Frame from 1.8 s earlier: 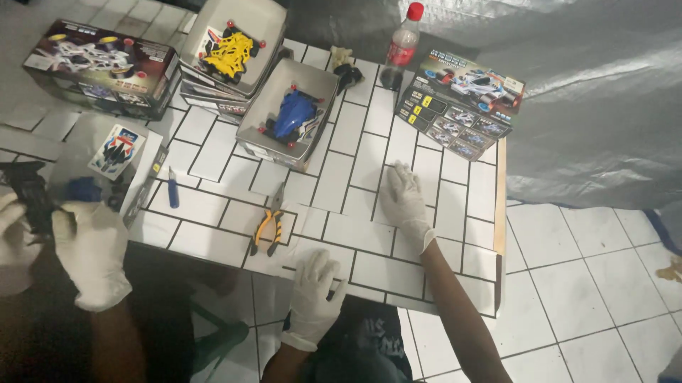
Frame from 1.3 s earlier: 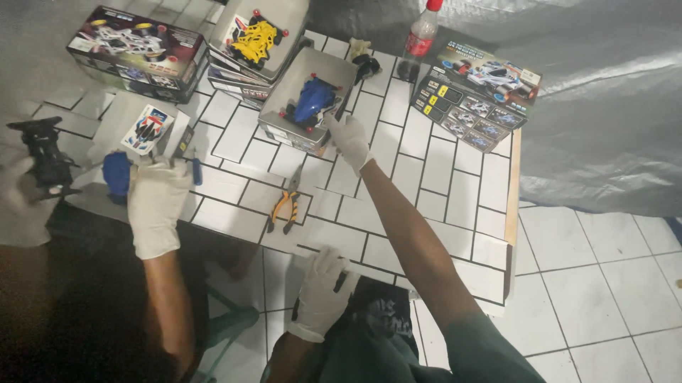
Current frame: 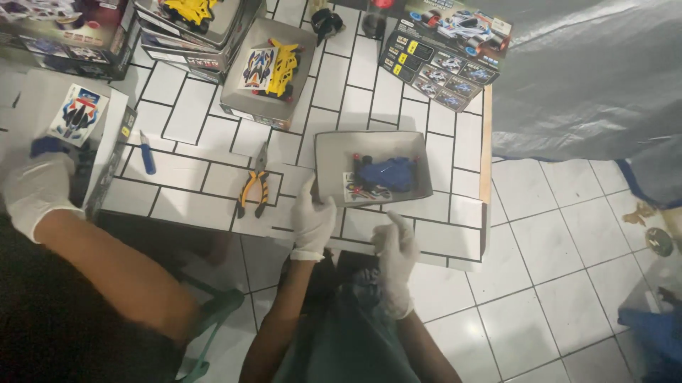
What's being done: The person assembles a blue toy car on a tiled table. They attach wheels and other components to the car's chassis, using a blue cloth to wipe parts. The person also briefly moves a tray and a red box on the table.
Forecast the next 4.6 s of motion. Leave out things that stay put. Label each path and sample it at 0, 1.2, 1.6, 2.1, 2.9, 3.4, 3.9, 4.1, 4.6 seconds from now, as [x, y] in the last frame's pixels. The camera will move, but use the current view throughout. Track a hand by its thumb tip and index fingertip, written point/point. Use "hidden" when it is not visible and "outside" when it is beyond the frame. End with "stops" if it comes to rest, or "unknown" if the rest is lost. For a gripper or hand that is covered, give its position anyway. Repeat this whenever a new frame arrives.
left hand: [330, 199]/[313, 176] [372, 179]/[372, 159] stops
right hand: [392, 225]/[390, 213] [391, 145]/[389, 151] [383, 147]/[389, 153] [402, 152]/[394, 146] [396, 186]/[403, 193] [395, 187]/[401, 190] [404, 184]/[402, 184] [393, 159]/[395, 157] [401, 157]/[397, 151]

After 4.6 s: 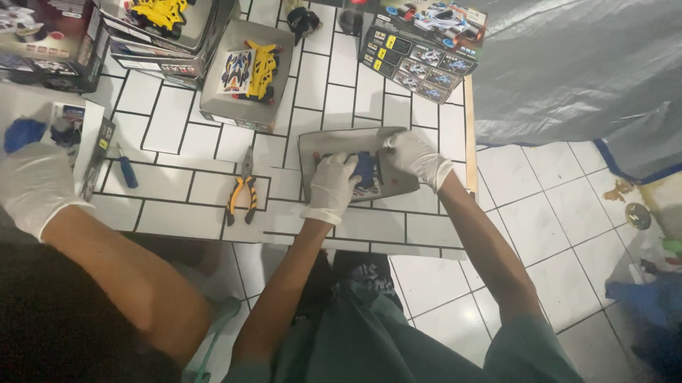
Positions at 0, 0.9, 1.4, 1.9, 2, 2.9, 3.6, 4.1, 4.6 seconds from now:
blue toy car body shell: [362, 169] [364, 169] [362, 170] [340, 169] [338, 170] [342, 138] [359, 153] stops
black toy car chassis: hidden hidden hidden [324, 169] [323, 169] [338, 133] [360, 148] stops
left hand: [360, 178]/[357, 158] [360, 178]/[358, 158] [358, 178]/[355, 158] [363, 196]/[351, 179] [363, 202]/[350, 183] [349, 145]/[335, 129] [360, 163]/[351, 146] stops
right hand: [388, 154]/[383, 149] [371, 168]/[372, 159] [395, 166]/[392, 159] [353, 168]/[352, 156] [345, 169]/[346, 155] [351, 165]/[356, 137] [372, 150]/[369, 152] [373, 158]/[375, 158] [368, 158]/[367, 159]

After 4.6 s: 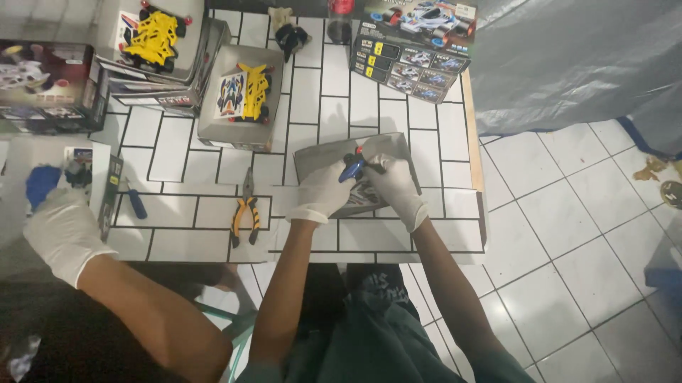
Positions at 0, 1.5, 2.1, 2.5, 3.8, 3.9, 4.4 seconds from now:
blue toy car body shell: [352, 168] [352, 172] [360, 173] [363, 171] [331, 170] [329, 173] [374, 168]
black toy car chassis: [356, 163] [358, 168] [359, 170] [359, 171] [338, 160] [335, 160] [331, 171]
left hand: [355, 180]/[348, 163] [349, 184]/[346, 164] [352, 184]/[347, 168] [352, 186]/[348, 168] [336, 168]/[335, 160] [335, 148]/[331, 149] [326, 156]/[321, 150]
right hand: [366, 168]/[365, 168] [366, 156]/[374, 171] [366, 164]/[370, 164] [363, 163]/[368, 161] [334, 194]/[353, 172] [327, 197]/[342, 173] [359, 195]/[367, 159]

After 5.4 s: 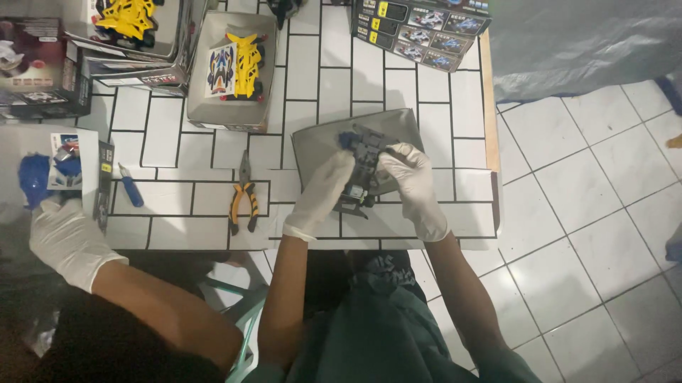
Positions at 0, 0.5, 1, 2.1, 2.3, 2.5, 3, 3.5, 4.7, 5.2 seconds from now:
black toy car chassis: [361, 170] [352, 159] [355, 162] [370, 138] [355, 136] [333, 140] [338, 132] [350, 132] [346, 136] [329, 131]
left hand: [352, 159]/[347, 148] [356, 161]/[345, 148] [351, 173]/[344, 149] [286, 138]/[304, 122] [328, 136]/[325, 117] [305, 153]/[316, 125] [333, 148]/[327, 132] [339, 113]/[336, 119] [335, 103]/[339, 122] [302, 107]/[304, 118]
right hand: [383, 151]/[387, 149] [354, 163]/[354, 157] [354, 168]/[350, 164] [394, 132]/[398, 135] [381, 136]/[381, 141] [361, 151]/[367, 147] [345, 167]/[338, 157] [348, 174]/[346, 158] [346, 168]/[343, 157] [359, 163]/[358, 153]

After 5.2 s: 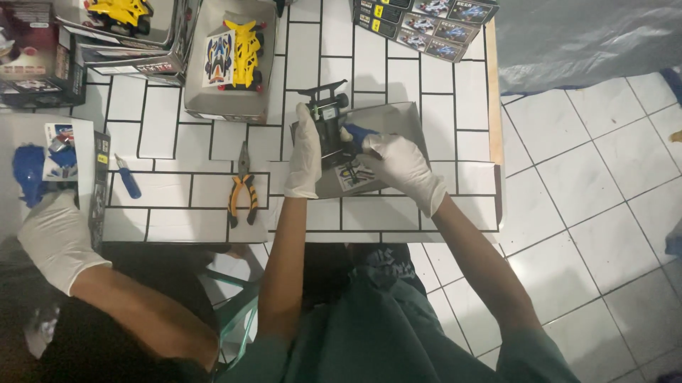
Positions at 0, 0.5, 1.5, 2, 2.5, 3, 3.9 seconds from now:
black toy car chassis: [329, 126] [322, 134] [339, 140] [352, 134] [350, 140] [327, 154] [319, 151]
left hand: [302, 101]/[304, 112] [296, 135]/[342, 127] [307, 117]/[305, 116] [344, 160]/[348, 161] [346, 170]/[345, 162] [319, 172]/[311, 170] [307, 147]/[294, 152]
right hand: [360, 159]/[359, 148] [339, 154]/[341, 146] [379, 154]/[383, 143] [371, 153]/[368, 145] [373, 162]/[367, 156] [395, 158]/[396, 147] [386, 166]/[381, 154]

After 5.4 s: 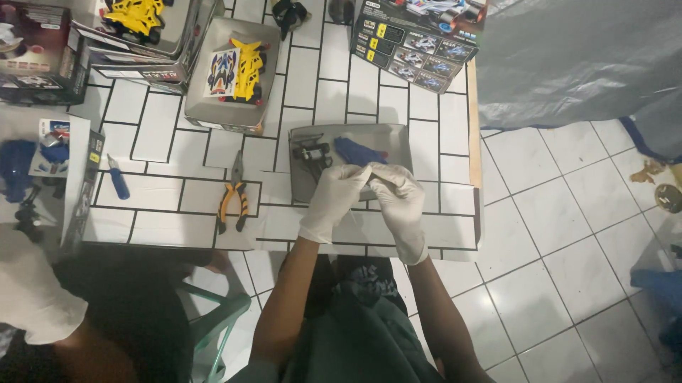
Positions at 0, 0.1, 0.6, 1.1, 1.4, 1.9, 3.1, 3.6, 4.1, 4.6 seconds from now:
thin metal axle with wheel: [371, 173] [372, 174] [380, 175] [374, 175] [374, 177] [376, 179] [356, 187] [364, 190] [364, 189] [390, 195]
left hand: [373, 165]/[375, 172] [372, 166]/[374, 174] [376, 169]/[381, 172] [373, 169]/[374, 178] [372, 169]/[378, 178] [378, 173]/[377, 173] [363, 187]/[365, 176] [364, 178]/[362, 170] [361, 178]/[356, 166] [322, 150]/[319, 131]
right hand: [367, 182]/[372, 170] [369, 181]/[374, 170] [382, 179]/[384, 171] [374, 182]/[378, 172] [381, 181]/[382, 176] [382, 179]/[381, 180] [347, 194]/[344, 199] [363, 188]/[360, 201] [371, 188]/[365, 203] [388, 196]/[378, 195]

